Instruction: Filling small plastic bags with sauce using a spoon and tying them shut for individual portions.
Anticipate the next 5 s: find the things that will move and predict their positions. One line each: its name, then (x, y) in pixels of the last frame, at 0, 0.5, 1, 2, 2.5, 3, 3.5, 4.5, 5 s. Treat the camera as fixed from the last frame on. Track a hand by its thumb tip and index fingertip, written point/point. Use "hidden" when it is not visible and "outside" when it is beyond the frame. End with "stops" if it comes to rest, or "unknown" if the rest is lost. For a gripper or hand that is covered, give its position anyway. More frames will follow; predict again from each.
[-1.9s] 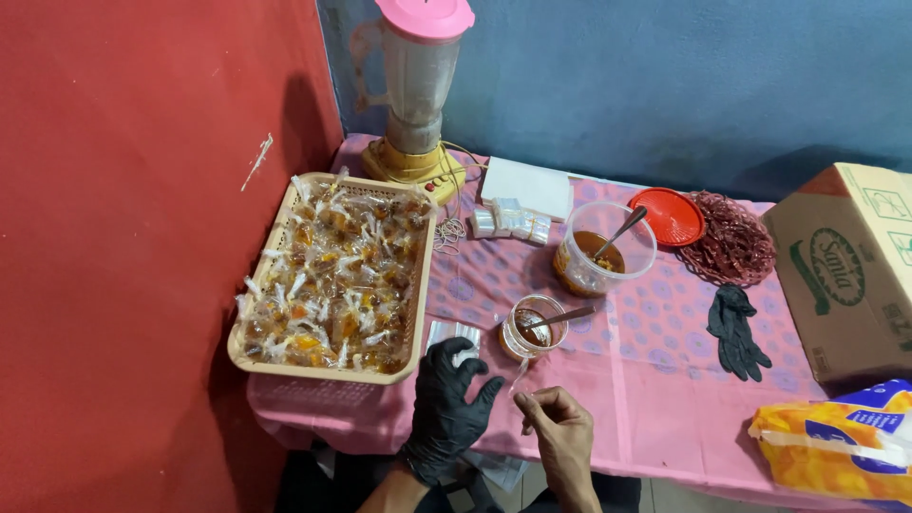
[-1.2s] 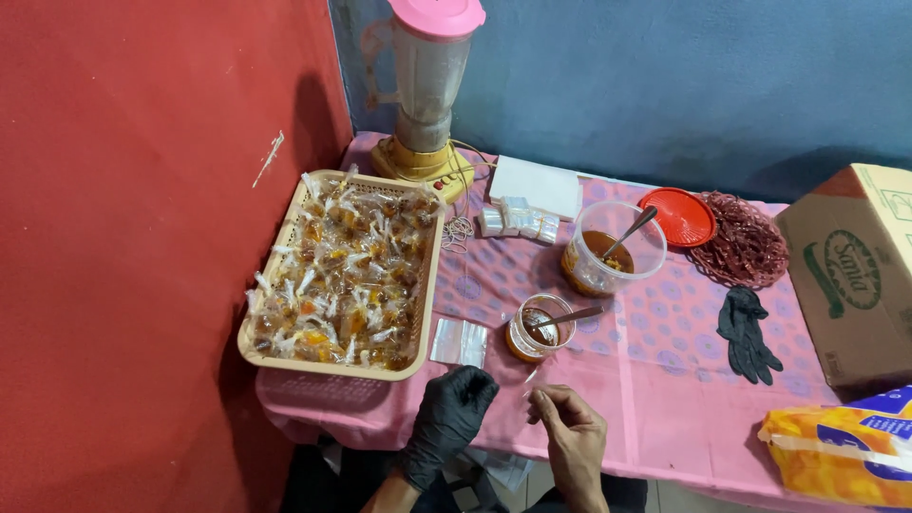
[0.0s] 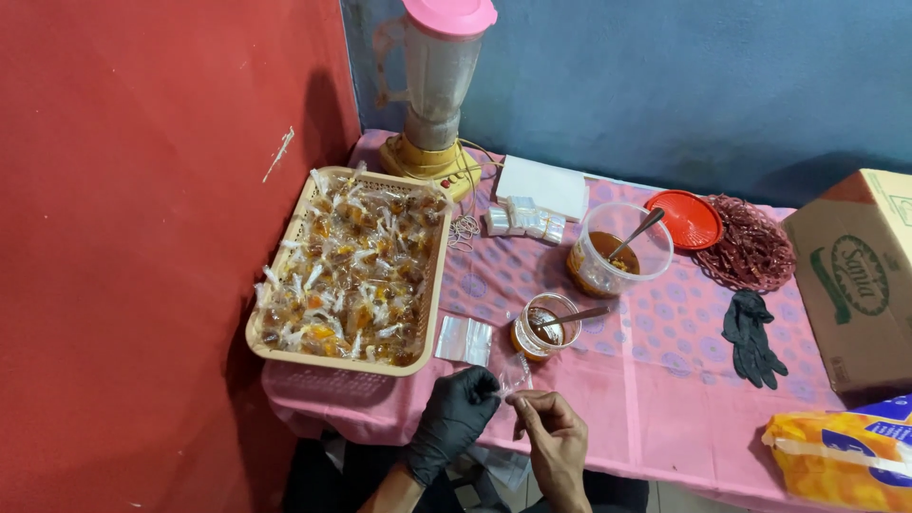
small clear plastic bag: (510, 382) (505, 402) (508, 395) (509, 396) (529, 393) (496, 351) (499, 329) (503, 315) (510, 316)
metal spoon: (573, 316) (573, 316) (573, 316) (573, 316) (573, 316) (567, 315) (578, 323) (584, 323) (596, 323)
left hand: (496, 398)/(499, 390) (496, 407)/(496, 388) (494, 400)/(492, 381) (503, 400)/(506, 399) (516, 383)/(523, 379) (491, 356)/(494, 335) (477, 322)/(480, 316) (473, 306)/(483, 295) (483, 308)/(489, 297)
right hand: (517, 401)/(513, 407) (525, 399)/(528, 410) (512, 389)/(527, 376) (508, 409)/(509, 413) (517, 398)/(515, 376) (577, 308)/(571, 317) (604, 311)/(588, 322) (618, 309)/(604, 320) (640, 314)/(622, 318)

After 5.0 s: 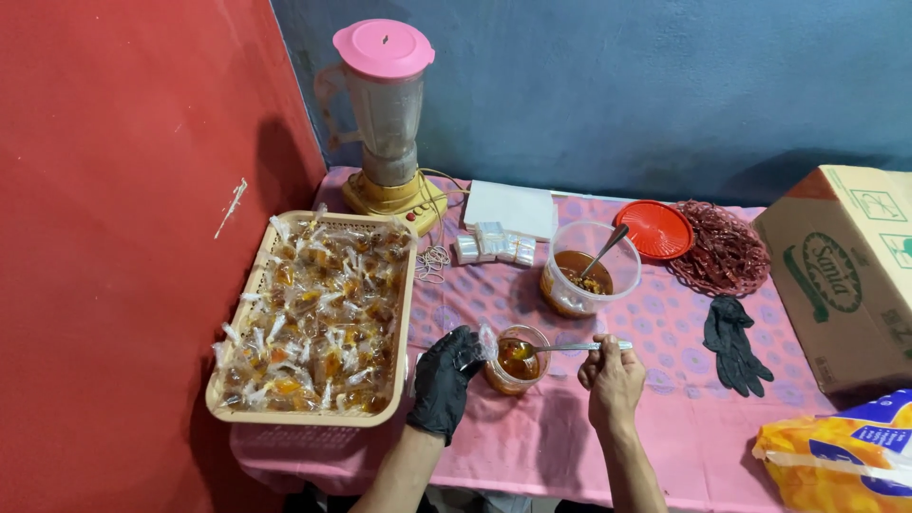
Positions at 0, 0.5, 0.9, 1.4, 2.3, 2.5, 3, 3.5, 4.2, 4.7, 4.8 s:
small clear plastic bag: (484, 346) (501, 346) (494, 341) (478, 340) (502, 341) (499, 340) (488, 340) (498, 350) (517, 364) (519, 378) (518, 380)
metal spoon: (569, 348) (566, 334) (552, 336) (545, 351) (559, 332) (552, 336) (569, 346) (540, 351) stops
left hand: (456, 341)/(462, 328) (478, 334)/(483, 324) (476, 333)/(485, 326) (459, 335)/(462, 323) (477, 337)/(481, 323) (480, 338)/(481, 326) (472, 338)/(477, 324) (486, 347)/(501, 341) (501, 375)/(499, 360) (509, 378)/(492, 365) (507, 380)/(490, 367)
right hand: (612, 334)/(595, 340) (613, 316)/(593, 325) (599, 325)/(580, 329) (566, 335)/(550, 340) (606, 314)/(588, 322) (594, 328)/(579, 327) (619, 332)/(603, 338) (493, 379)/(501, 367) (524, 378)/(517, 366) (532, 381)/(525, 367) (532, 380)/(526, 365)

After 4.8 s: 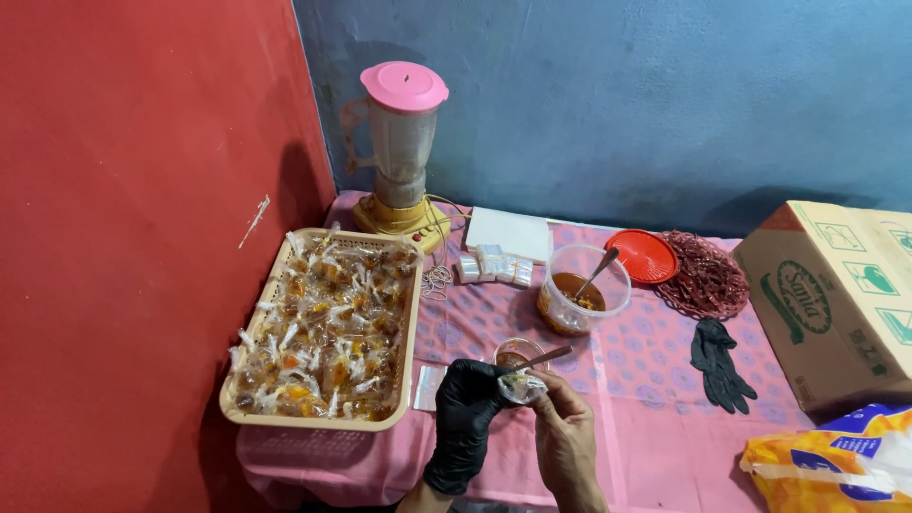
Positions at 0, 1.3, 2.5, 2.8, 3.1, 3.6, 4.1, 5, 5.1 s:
small clear plastic bag: (520, 388) (521, 385) (521, 397) (520, 397) (527, 395) (522, 396) (507, 402) (498, 408) (495, 408)
left hand: (511, 387)/(495, 375) (516, 396)/(500, 389) (518, 404)/(511, 396) (521, 410)/(518, 393) (527, 414)/(511, 388) (518, 409)/(507, 384) (505, 401)/(503, 393) (487, 396)/(488, 396) (477, 390)/(487, 393)
right hand: (533, 388)/(527, 375) (531, 395)/(522, 391) (531, 399)/(525, 400) (535, 398)/(526, 398) (528, 395)/(520, 398) (511, 401)/(505, 391) (529, 396)/(520, 391) (512, 402)/(514, 404) (515, 398)/(511, 401)

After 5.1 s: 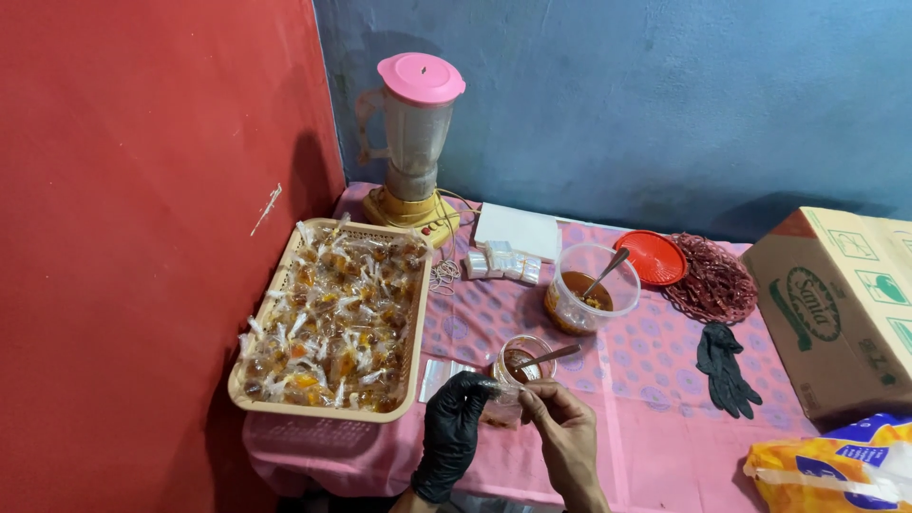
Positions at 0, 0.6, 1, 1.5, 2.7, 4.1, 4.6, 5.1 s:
small clear plastic bag: (503, 403) (503, 404) (504, 413) (513, 414) (515, 391) (516, 358) (519, 366) (511, 409)
left hand: (486, 386)/(495, 389) (497, 398)/(499, 394) (514, 428)/(521, 382) (516, 428)/(534, 423) (498, 396)/(515, 423) (517, 363)/(540, 338) (518, 361)/(541, 347) (519, 398)/(532, 418)
right hand: (523, 395)/(519, 397) (508, 404)/(504, 383) (503, 406)/(498, 403) (516, 393)/(517, 408) (541, 363)/(539, 376) (517, 380)/(526, 374) (515, 382)/(524, 378) (558, 386)/(516, 373)

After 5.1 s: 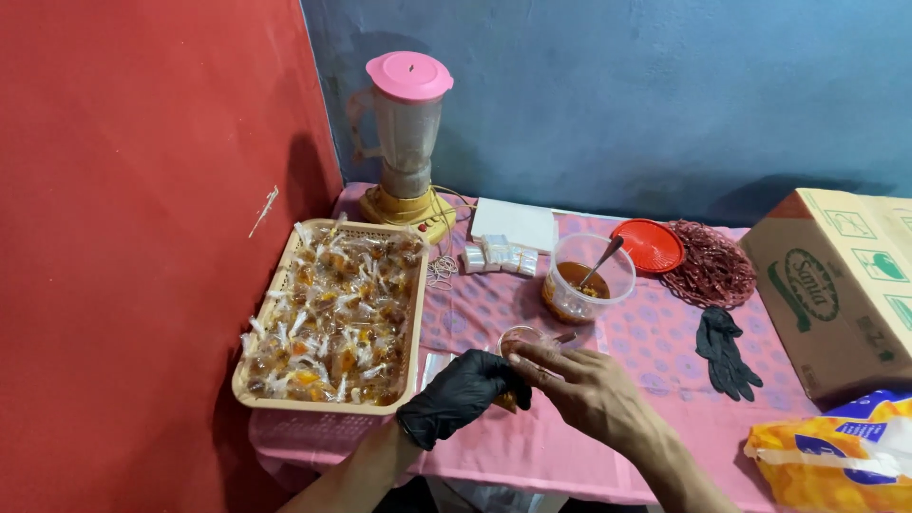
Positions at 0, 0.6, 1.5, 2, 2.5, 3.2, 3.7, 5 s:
small clear plastic bag: (507, 395) (518, 391) (511, 370) (511, 407) (506, 417) (510, 419) (507, 429) (497, 426)
left hand: (515, 384)/(528, 403) (510, 393)/(506, 401) (505, 360)/(501, 384) (511, 395)/(513, 392) (509, 409)/(505, 401) (505, 401)/(510, 403) (514, 414)/(512, 405) (496, 404)/(499, 397)
right hand: (553, 371)/(510, 359) (559, 394)/(552, 399) (515, 383)/(512, 370) (518, 393)/(516, 402) (520, 414)/(514, 417) (511, 416)/(509, 415) (512, 404)/(525, 382) (509, 408)/(516, 379)

